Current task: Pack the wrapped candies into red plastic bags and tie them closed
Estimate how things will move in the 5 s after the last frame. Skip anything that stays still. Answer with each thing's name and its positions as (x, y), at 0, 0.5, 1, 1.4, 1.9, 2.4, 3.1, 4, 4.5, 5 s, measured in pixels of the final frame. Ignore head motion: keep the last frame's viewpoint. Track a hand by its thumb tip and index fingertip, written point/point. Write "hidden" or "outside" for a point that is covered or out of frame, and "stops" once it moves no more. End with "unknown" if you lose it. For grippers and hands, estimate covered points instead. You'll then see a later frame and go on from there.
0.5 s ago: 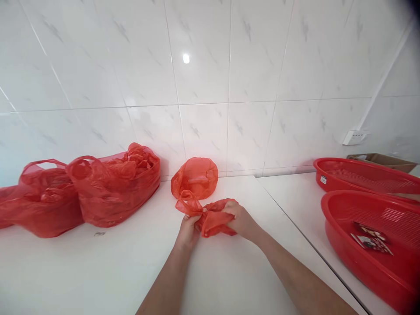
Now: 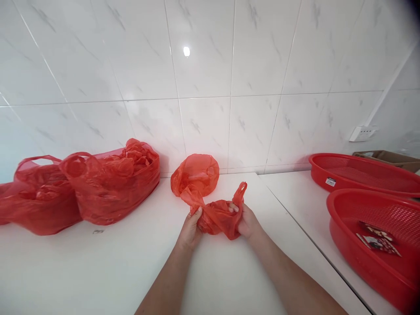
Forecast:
red plastic bag: (219, 218) (219, 222) (222, 220) (222, 227) (222, 223) (227, 223) (225, 213) (173, 225) (149, 231) (149, 231)
left hand: (202, 207)/(206, 206) (205, 207)/(203, 220) unknown
right hand: (233, 201)/(239, 211) (222, 212)/(223, 216) (219, 213)/(220, 219) (221, 213)/(211, 220) (220, 220)/(216, 208) (228, 215)/(218, 208) (247, 202)/(246, 198) (223, 218)/(218, 215) stops

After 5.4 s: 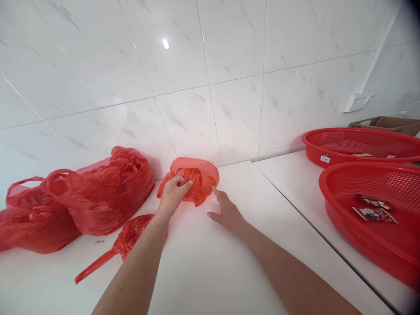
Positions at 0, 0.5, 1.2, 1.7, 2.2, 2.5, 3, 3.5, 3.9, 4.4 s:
red plastic bag: (190, 184) (217, 245) (220, 200) (236, 206) (225, 206) (229, 214) (225, 222) (225, 224) (227, 223) (230, 225)
left hand: (191, 182)/(183, 189) (210, 218)/(210, 221) (200, 201)/(197, 195) (219, 217)/(217, 203) (208, 208)/(210, 210) (200, 206)/(202, 206) (207, 210)/(206, 211) (209, 210)/(206, 218) stops

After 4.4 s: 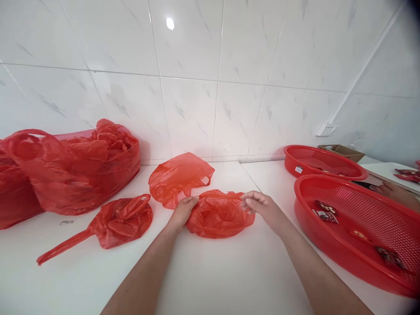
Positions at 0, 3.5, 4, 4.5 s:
handful of dark wrapped candies: (325, 212) hidden hidden (320, 189)

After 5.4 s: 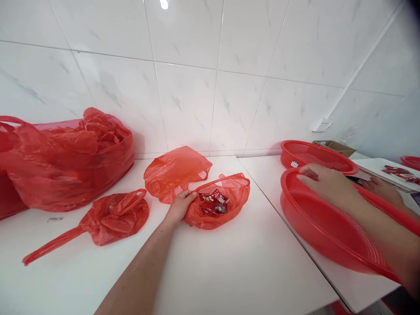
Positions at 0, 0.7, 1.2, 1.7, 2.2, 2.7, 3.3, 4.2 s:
red plastic bag: (217, 203) (216, 204) (216, 204) (213, 204) (211, 206) (211, 182) (213, 176) (218, 202)
handful of red wrapped candies: hidden hidden (305, 183) (216, 207) hidden hidden hidden hidden
left hand: (197, 193)/(196, 198) (198, 193)/(196, 198) (198, 193)/(196, 198) (194, 199)/(194, 198) (192, 216)/(187, 195) (167, 181)/(168, 176) (162, 161)/(153, 161) (212, 211)/(209, 200)

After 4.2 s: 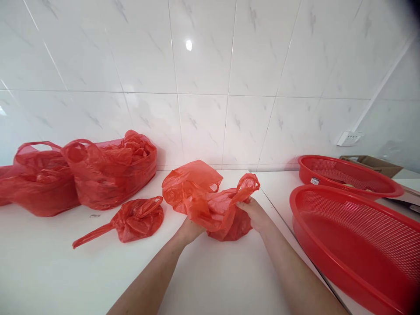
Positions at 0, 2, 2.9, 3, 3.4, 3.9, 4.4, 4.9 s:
red plastic bag: (224, 213) (214, 235) (210, 238) (211, 237) (217, 237) (218, 230) (220, 222) (194, 239)
left hand: (218, 220)/(215, 210) (216, 218)/(215, 210) (206, 208)/(212, 206) (204, 207)/(210, 204) (215, 214)/(221, 209) (199, 207)/(205, 202) (197, 212)/(196, 198) (187, 228)/(195, 217)
right hand: (236, 201)/(232, 196) (215, 214)/(213, 215) (215, 220)/(212, 222) (214, 224)/(212, 216) (223, 218)/(219, 218) (238, 208)/(236, 205) (248, 213)/(241, 210) (227, 220)/(220, 219)

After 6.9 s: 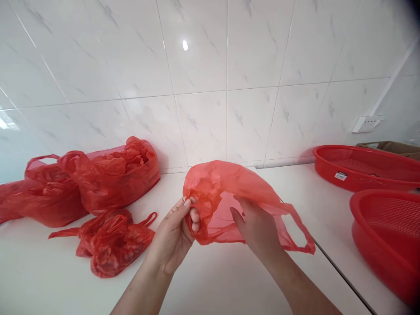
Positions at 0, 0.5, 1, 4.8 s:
red plastic bag: (236, 204) (221, 230) (221, 236) (220, 227)
left hand: (191, 202)/(194, 204) (186, 228)/(180, 213) (198, 235)/(211, 213) (188, 209)/(182, 204)
right hand: (234, 211)/(232, 201) (235, 226)/(236, 212) (243, 238)/(237, 228) (363, 210)/(360, 201)

